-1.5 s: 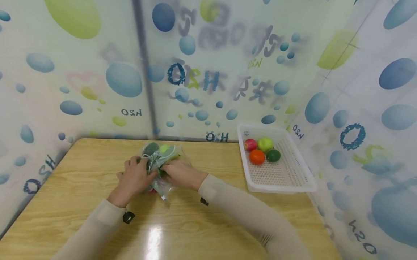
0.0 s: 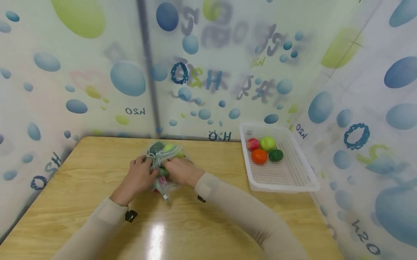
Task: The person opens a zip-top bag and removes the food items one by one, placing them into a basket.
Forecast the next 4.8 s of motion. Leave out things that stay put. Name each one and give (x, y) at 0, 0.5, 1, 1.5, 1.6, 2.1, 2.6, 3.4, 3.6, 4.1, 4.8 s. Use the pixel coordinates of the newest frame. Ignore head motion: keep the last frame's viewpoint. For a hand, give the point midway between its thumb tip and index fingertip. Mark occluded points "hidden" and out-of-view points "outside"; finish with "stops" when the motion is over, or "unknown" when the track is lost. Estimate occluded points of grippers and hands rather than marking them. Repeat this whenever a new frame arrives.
long green pepper: hidden (168, 172) (179, 168) (200, 158) (206, 155) (249, 145) (255, 150) (253, 164) stops
round dark red fruit: (158, 188) (158, 188) (158, 188) (158, 188) (158, 188) (158, 188) (158, 188) (158, 188) (158, 188) (159, 185) (162, 179)
right hand: (162, 172) (173, 169) (186, 166) (206, 155) (212, 154) (253, 149) (259, 155) (251, 160) (251, 153) (214, 151) (165, 173)

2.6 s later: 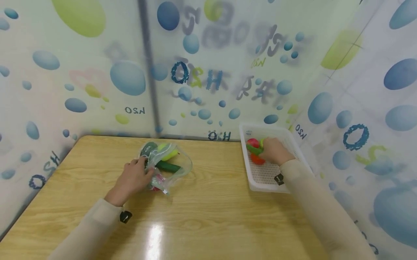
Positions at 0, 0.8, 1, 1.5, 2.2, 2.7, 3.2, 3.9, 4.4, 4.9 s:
long green pepper: (255, 150) (252, 164) stops
round dark red fruit: (156, 184) (156, 184) (156, 184) (159, 185) (162, 179) (165, 177) (168, 176) (176, 171) (186, 167) (216, 155)
left hand: (144, 164) (145, 167) (145, 167) (150, 170) (148, 169) (151, 170) (153, 170) (152, 166) (156, 162) (164, 158)
right hand: (259, 155) (251, 160) (250, 153) (214, 151) (165, 173) (158, 176) (159, 174) (170, 173) (181, 169) (210, 157)

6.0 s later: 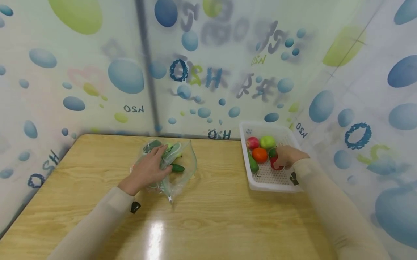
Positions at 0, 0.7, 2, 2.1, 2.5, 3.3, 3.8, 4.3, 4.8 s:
light green pear: (173, 152) (173, 152) (176, 162) (176, 162) (175, 164) (176, 165) (177, 164) (179, 164) (182, 165)
left hand: (166, 155) (164, 155) (163, 159) (162, 159) (163, 160) (163, 158) (160, 159) (158, 159) (157, 160)
right hand: (273, 166) (272, 161) (175, 161) (174, 162) (173, 162) (174, 166) (172, 163) (174, 163) (178, 165)

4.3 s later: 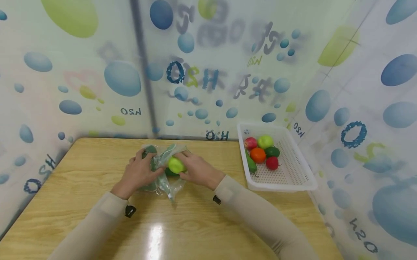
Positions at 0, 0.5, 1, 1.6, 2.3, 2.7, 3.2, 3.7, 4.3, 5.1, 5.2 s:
light green pear: (177, 165) (180, 167) (192, 165) (239, 155) (278, 169) (279, 175) (279, 176) stops
right hand: (172, 165) (175, 166) (187, 165) (234, 155) (275, 169) (276, 175) (273, 170) (251, 158) (178, 170) (172, 176) (172, 175)

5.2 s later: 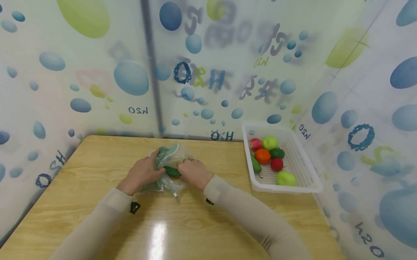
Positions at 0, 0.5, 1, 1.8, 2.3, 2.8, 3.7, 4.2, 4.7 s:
dark green cucumber: (174, 172) (173, 169) (173, 168) (181, 169) (189, 163) (209, 155) (256, 148) (261, 160) (263, 164)
right hand: (177, 174) (177, 169) (177, 166) (187, 164) (201, 157) (221, 153) (262, 157) (268, 171) (268, 173)

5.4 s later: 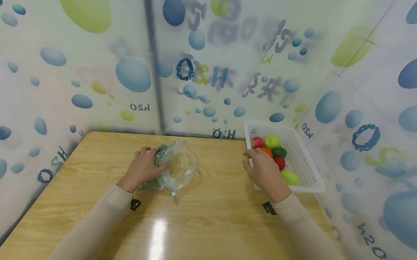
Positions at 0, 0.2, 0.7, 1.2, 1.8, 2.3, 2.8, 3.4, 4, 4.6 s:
dark green avocado: (163, 149) (163, 149) (164, 152) (165, 154) (172, 159) (172, 159) (173, 159) (179, 161) (197, 159) (234, 153)
left hand: (160, 156) (160, 154) (163, 152) (162, 153) (161, 158) (162, 161) (162, 159) (161, 155) (160, 159) (156, 169)
right hand: (241, 159) (221, 161) (180, 168) (175, 160) (169, 162) (168, 161) (170, 159) (174, 160) (189, 158) (227, 152)

